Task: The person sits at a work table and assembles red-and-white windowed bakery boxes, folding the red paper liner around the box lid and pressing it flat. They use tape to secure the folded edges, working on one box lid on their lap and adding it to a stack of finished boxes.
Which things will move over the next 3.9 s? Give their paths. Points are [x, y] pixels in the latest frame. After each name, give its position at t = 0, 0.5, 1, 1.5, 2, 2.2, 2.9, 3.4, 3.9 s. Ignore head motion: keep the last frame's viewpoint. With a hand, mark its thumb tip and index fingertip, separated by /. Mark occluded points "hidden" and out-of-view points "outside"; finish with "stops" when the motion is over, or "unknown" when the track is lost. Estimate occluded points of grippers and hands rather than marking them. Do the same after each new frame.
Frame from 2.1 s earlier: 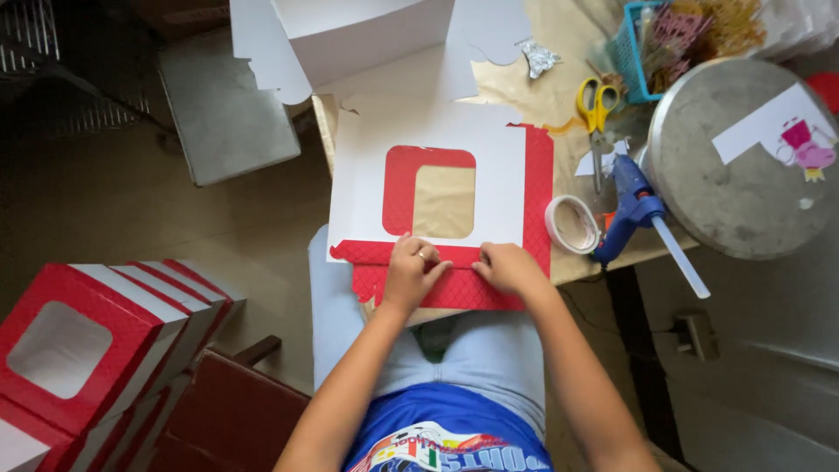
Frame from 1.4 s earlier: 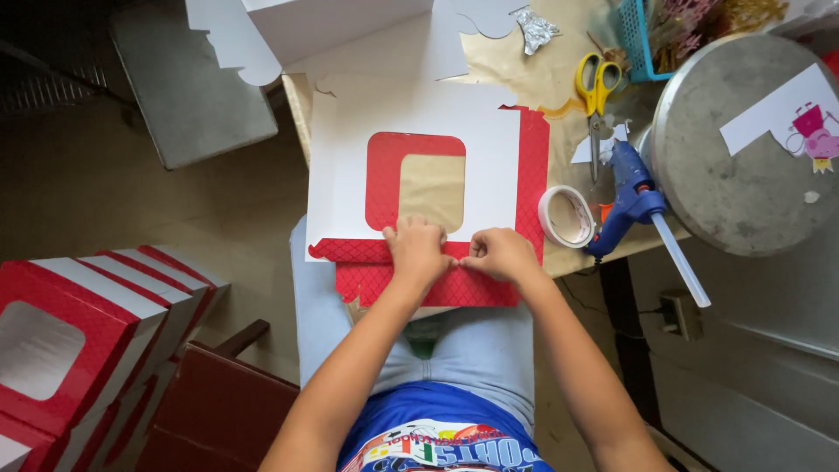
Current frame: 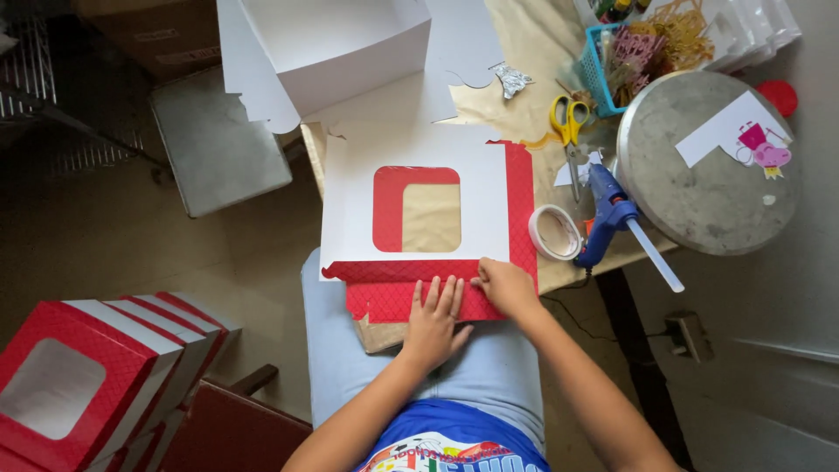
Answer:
red-and-white windowed box lid: [416, 207] [415, 207] [418, 209] [417, 207] [412, 209] [413, 209] [413, 203] [457, 221] [456, 221]
left hand: [468, 323]/[459, 280] [457, 307]/[468, 278] [455, 316]/[464, 283] [411, 308]/[398, 273] [393, 292]/[390, 271] [358, 278]/[361, 265] [361, 276]/[338, 266] [396, 292]/[364, 256] [394, 289]/[404, 271]
right hand: [472, 277]/[488, 274] [472, 276]/[479, 267] [472, 278]/[475, 270] [480, 270]/[478, 268] [418, 282]/[418, 265] [391, 277]/[398, 254] [397, 292]/[396, 273] [437, 267]/[426, 272] [447, 270]/[435, 277]

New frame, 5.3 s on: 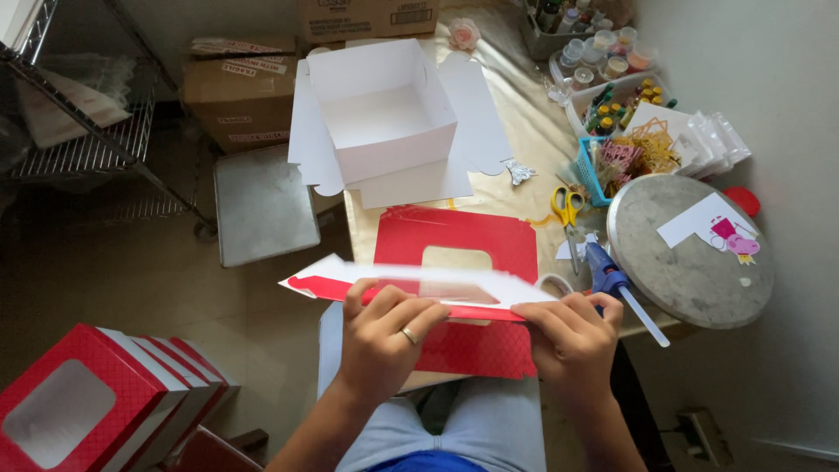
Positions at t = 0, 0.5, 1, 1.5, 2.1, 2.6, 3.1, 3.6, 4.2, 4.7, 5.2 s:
red-and-white windowed box lid: [433, 288] [452, 235] [467, 239] [413, 257] stops
white tape roll: [554, 285] [554, 285] [554, 285] [554, 285] [542, 308] [490, 327] [464, 318] [466, 308] [470, 327] stops
left hand: [433, 314]/[441, 306] [427, 313]/[434, 283] [405, 385]/[408, 364] [399, 341]/[410, 313] [422, 334]/[422, 302] [430, 332]/[431, 301] stops
right hand: [526, 319]/[519, 308] [491, 311]/[505, 284] [482, 302]/[482, 286] [443, 314]/[438, 306] [522, 312]/[536, 301] [485, 319]/[487, 325] [471, 296]/[459, 302] [474, 284]/[460, 294] [473, 296]/[467, 317] stops

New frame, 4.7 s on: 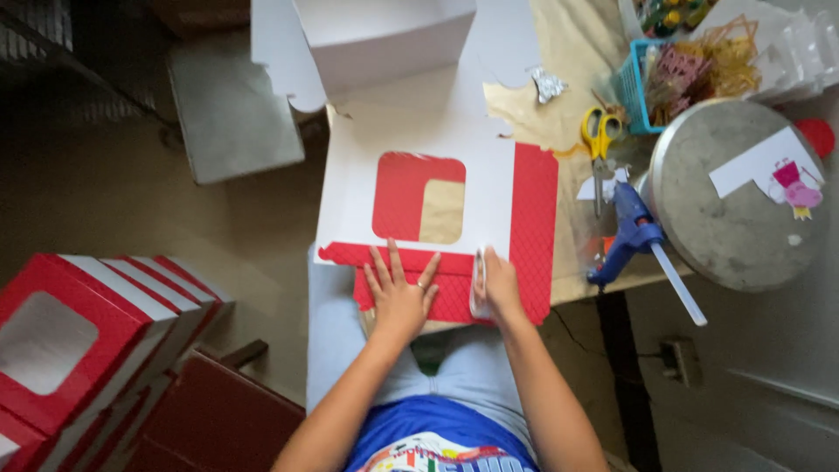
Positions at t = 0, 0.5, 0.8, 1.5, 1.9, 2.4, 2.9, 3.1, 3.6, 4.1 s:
red-and-white windowed box lid: [418, 197] [417, 201] [414, 199] [421, 200] [417, 202] [416, 202] [426, 182] stops
white tape roll: [481, 282] [482, 281] [476, 284] [459, 291] [450, 268] [454, 270] [498, 262] [483, 250] [487, 254] [493, 250]
left hand: [439, 288]/[439, 256] [437, 289]/[438, 257] [437, 289]/[438, 257] [438, 287]/[439, 257] [436, 289]/[438, 257] [435, 287]/[437, 255] [446, 271]/[447, 237] [444, 273]/[445, 240] [447, 277]/[447, 244] [434, 284]/[439, 256]
right hand: [492, 250]/[481, 272] [491, 250]/[480, 271] [490, 251]/[479, 273] [464, 256]/[457, 280] [448, 237]/[442, 263] [459, 275]/[457, 261] [488, 255]/[495, 255] [469, 245]/[477, 238] [480, 251]/[487, 233] [489, 246]/[496, 229]

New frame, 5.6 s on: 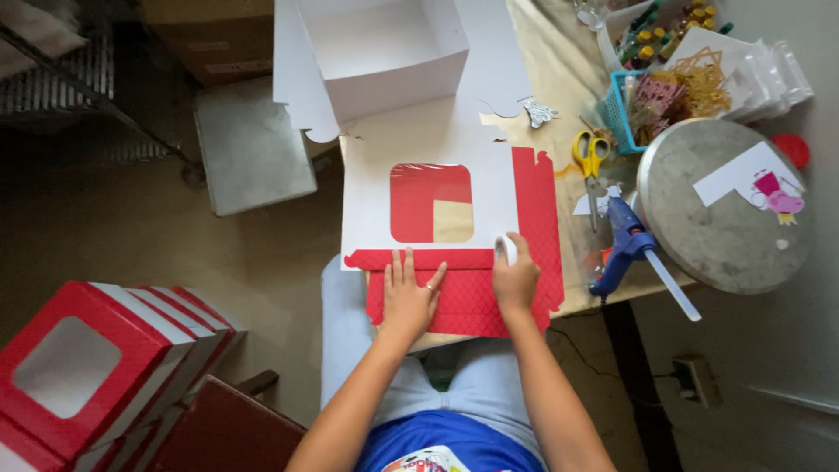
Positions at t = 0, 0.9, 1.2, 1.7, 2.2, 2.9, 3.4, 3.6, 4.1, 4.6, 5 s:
white tape roll: [506, 254] [486, 269] [485, 257] [478, 270] [479, 260] [483, 246] [481, 269] [480, 272] [477, 261] [478, 256] [485, 272]
right hand: [504, 254]/[508, 237] [483, 257]/[490, 244] [481, 256]/[486, 241] [474, 257]/[480, 244] [476, 252]/[481, 244] [479, 234]/[488, 217] [486, 242]/[479, 250] [488, 235]/[479, 240] [476, 227]/[477, 240] [489, 221]/[483, 231] [487, 267]/[491, 250]

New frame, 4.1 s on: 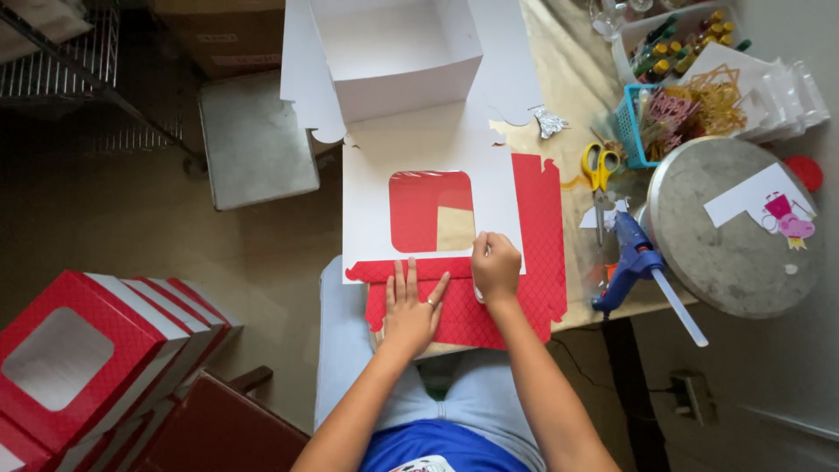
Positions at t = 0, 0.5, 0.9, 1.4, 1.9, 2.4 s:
white tape roll: [480, 269] [481, 264] [488, 280] [502, 303] [486, 324] [502, 360]
left hand: [439, 304]/[447, 273] [440, 306]/[448, 274] [439, 306]/[446, 273] [475, 335]/[467, 271] [469, 328]/[474, 310] [459, 344]/[470, 362]
right hand: [480, 234]/[481, 247] [494, 229]/[487, 238] [490, 276]/[495, 258] [527, 297]/[521, 278] [503, 328]/[502, 291] [552, 342]/[514, 345]

